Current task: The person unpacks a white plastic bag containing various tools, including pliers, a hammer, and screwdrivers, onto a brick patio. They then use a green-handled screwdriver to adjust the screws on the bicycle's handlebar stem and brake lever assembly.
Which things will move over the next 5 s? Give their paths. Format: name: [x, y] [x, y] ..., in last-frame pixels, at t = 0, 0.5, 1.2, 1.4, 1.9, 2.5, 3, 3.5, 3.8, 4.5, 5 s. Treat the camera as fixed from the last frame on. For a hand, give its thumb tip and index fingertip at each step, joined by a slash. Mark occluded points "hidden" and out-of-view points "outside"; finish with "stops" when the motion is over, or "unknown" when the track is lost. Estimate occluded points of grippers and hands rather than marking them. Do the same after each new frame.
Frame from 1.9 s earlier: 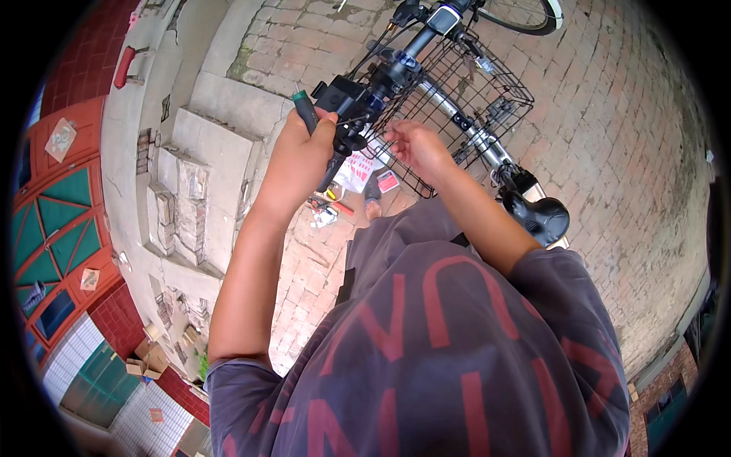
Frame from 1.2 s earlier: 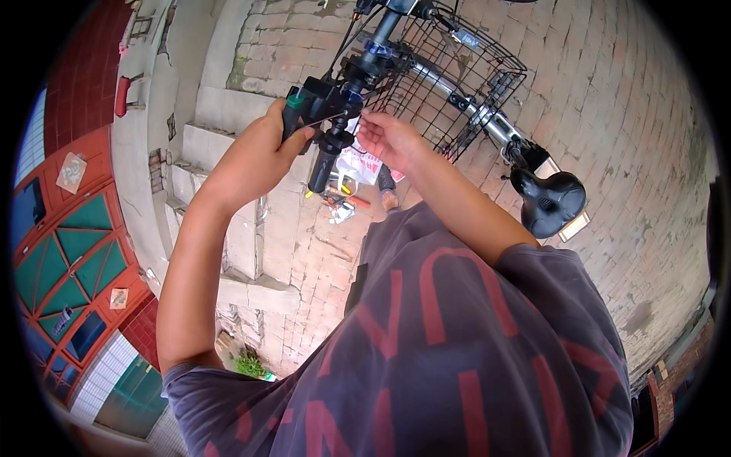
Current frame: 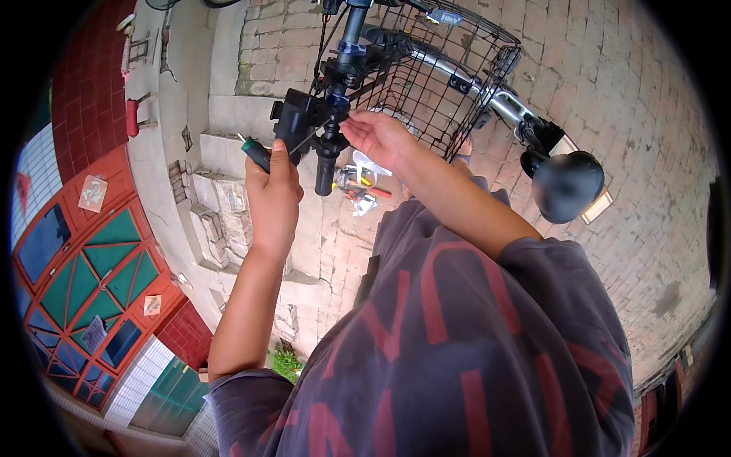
green and black T-handle screwdriver: [270, 160] [269, 160] [282, 160] [283, 165] [277, 160] [283, 170] [288, 171] [277, 165] [272, 164] [280, 166] [272, 160]
left hand: [277, 136]/[284, 162] [263, 135]/[280, 156] [283, 173]/[272, 148] [284, 171]/[277, 156] [291, 150]/[278, 156] [266, 132]/[298, 159] [316, 206]/[286, 140] [255, 120]/[276, 155] [248, 142]/[225, 140] [303, 192]/[262, 128] [274, 167]/[260, 136]
right hand: [352, 110]/[348, 110] [327, 116]/[323, 121] [321, 125]/[319, 128] [348, 122]/[342, 131] [346, 110]/[342, 123] [345, 110]/[341, 122] stops

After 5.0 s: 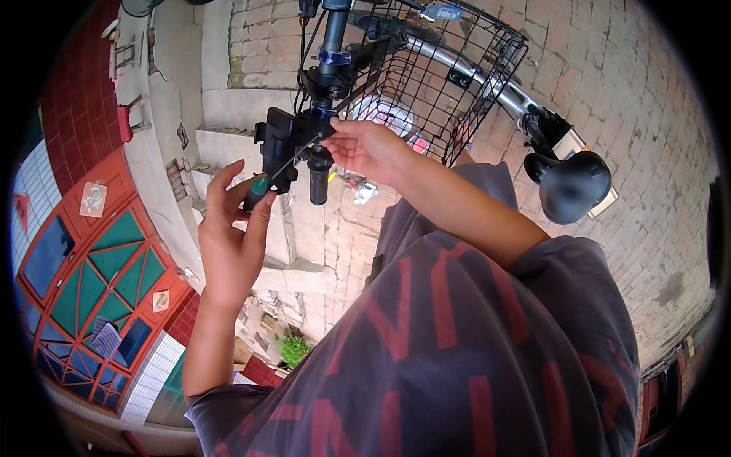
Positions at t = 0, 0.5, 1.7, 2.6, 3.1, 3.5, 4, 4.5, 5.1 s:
green and black T-handle screwdriver: [260, 187] [256, 187] [258, 189] [260, 196] [242, 183] [250, 198] [222, 173] [308, 171] [385, 180]
black phone holder: [280, 142] [280, 141] [280, 140] [277, 140] [277, 137] [277, 139] [279, 147] [358, 150] [341, 131]
left hand: [263, 194]/[245, 163] [276, 210]/[232, 156] [244, 172]/[232, 157] [265, 197]/[257, 169] [250, 179]/[208, 158] [254, 174]/[255, 172] [207, 162]/[217, 157] [293, 160]/[306, 151] [369, 186]/[368, 175]
right hand: [331, 118]/[329, 130] [331, 116]/[329, 127] [331, 118]/[331, 128] [329, 118]/[328, 129] [329, 119]/[327, 127] [328, 119]/[328, 127] [332, 118]/[327, 132] [383, 108]/[362, 117] [402, 192]/[399, 181]

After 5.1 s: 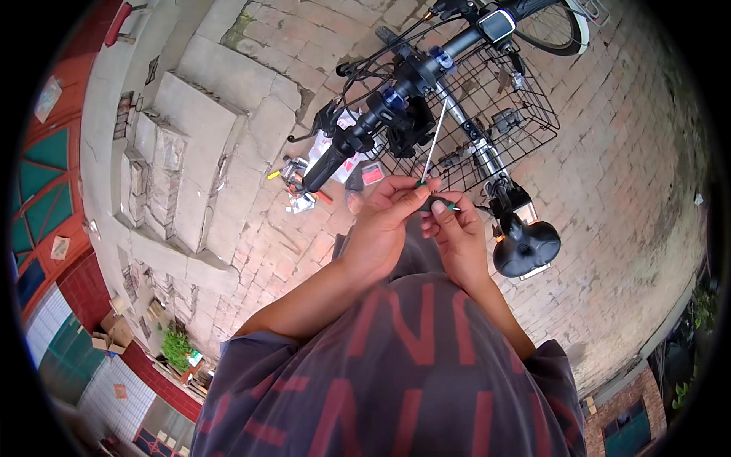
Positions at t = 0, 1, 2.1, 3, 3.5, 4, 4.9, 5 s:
green and black T-handle screwdriver: [426, 189] [447, 199] [440, 187] [438, 190] [442, 185] [440, 184] [454, 180] [456, 180]
black phone holder: [409, 126] [411, 138] [403, 142] [407, 144] [411, 146] stops
left hand: [412, 189]/[413, 177] [400, 121]/[380, 95] [388, 111]/[376, 102] [390, 113]/[378, 103] [394, 116]/[380, 105] stops
right hand: [437, 205]/[431, 195] [459, 199]/[458, 192] [447, 186]/[457, 175] [444, 189]/[455, 181] [466, 173]/[447, 172] [444, 186]/[443, 174] [444, 200]/[463, 172] [450, 196]/[471, 173]

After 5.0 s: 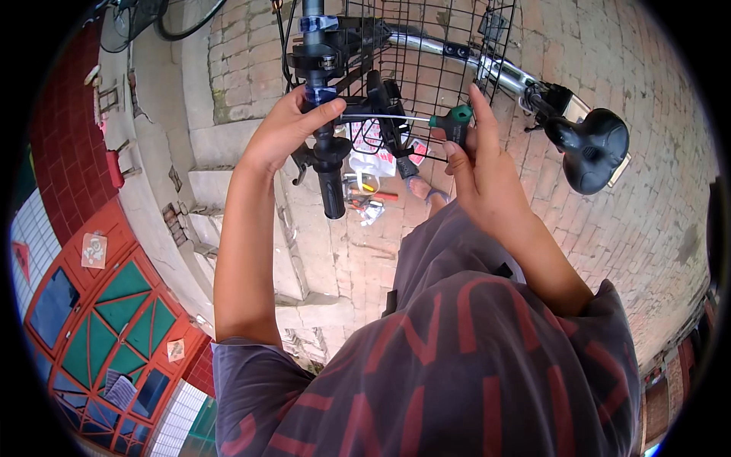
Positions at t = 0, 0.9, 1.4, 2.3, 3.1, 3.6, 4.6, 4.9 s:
green and black T-handle screwdriver: [443, 121] [441, 116] [440, 116] [434, 132] [436, 133] [442, 122] [436, 135] [439, 135]
left hand: [344, 101]/[332, 100] [339, 101]/[329, 99] [347, 126]/[332, 89] stops
right hand: [448, 143]/[456, 102] [463, 130]/[460, 90] [462, 129]/[451, 95] [464, 134]/[443, 114] [440, 119]/[450, 81] [428, 106]/[436, 90] [438, 167]/[446, 132] [450, 134]/[428, 137]

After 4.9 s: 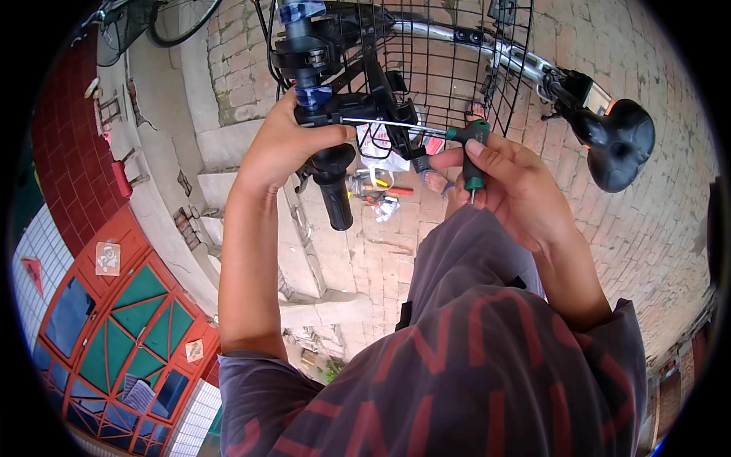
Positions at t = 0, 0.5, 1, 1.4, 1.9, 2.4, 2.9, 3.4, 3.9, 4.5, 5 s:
green and black T-handle screwdriver: [460, 137] [455, 139] [459, 146] [467, 138] [484, 90] [450, 101] [444, 118] [482, 98] [353, 158] [281, 148] [269, 162]
black phone holder: [395, 113] [395, 112] [394, 104] [382, 94] [375, 105] [394, 111] [399, 129] [392, 128] [387, 119] [373, 113] [361, 122]
left hand: [349, 128]/[335, 94] [353, 132]/[342, 96] [358, 128]/[339, 91] [360, 122]/[322, 82] [360, 119]/[318, 78] [360, 124]/[323, 74] [371, 140]/[386, 120] [339, 120]/[352, 95] [332, 117]/[348, 92] [316, 107]/[330, 84] [307, 114]/[319, 90]
right hand: [474, 137]/[448, 140] [478, 142]/[458, 122] [461, 164]/[454, 138] [461, 149]/[458, 146] [463, 100]/[467, 98] [435, 112]/[445, 112] [431, 133]/[436, 134] [451, 103]/[449, 103] [331, 160]/[354, 150] [280, 159]/[294, 138] [271, 165]/[264, 154]

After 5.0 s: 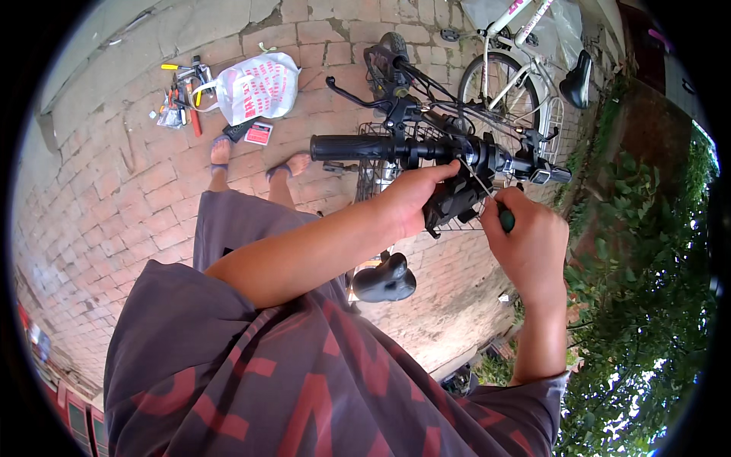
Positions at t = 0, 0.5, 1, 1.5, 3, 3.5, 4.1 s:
green and black T-handle screwdriver: [499, 209] [490, 199] [490, 200] [487, 195] [481, 234] [490, 228] [503, 223]
left hand: [456, 157]/[469, 169] [458, 165]/[470, 178] [440, 166]/[466, 156] [461, 169]/[473, 166] [443, 156]/[465, 153] stops
right hand: [491, 199]/[504, 209] [492, 200]/[507, 206] [494, 197]/[508, 210] [498, 212]/[504, 212] [482, 253]/[490, 219] [487, 246]/[495, 222] [503, 236]/[522, 201]

